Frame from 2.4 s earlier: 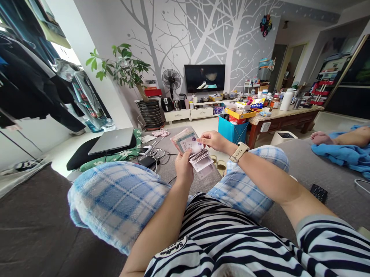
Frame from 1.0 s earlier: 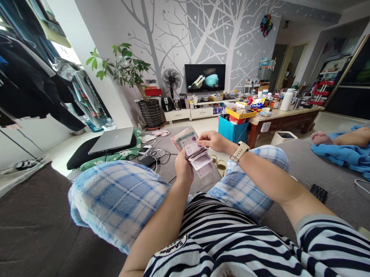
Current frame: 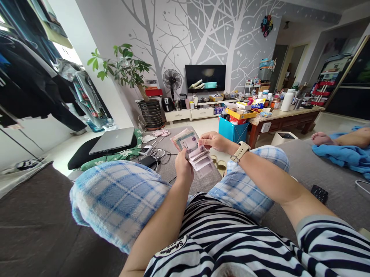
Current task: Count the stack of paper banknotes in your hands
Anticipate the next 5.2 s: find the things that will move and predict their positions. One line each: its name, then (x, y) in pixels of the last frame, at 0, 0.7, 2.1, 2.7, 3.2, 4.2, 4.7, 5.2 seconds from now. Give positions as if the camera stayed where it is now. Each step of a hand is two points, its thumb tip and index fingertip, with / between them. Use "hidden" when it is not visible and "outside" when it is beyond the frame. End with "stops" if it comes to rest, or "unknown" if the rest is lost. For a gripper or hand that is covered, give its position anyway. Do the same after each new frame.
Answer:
right hand: (197, 142)/(201, 149) (198, 143)/(204, 144) (198, 140)/(201, 141) (198, 141)/(201, 142) (198, 139)/(202, 148) stops

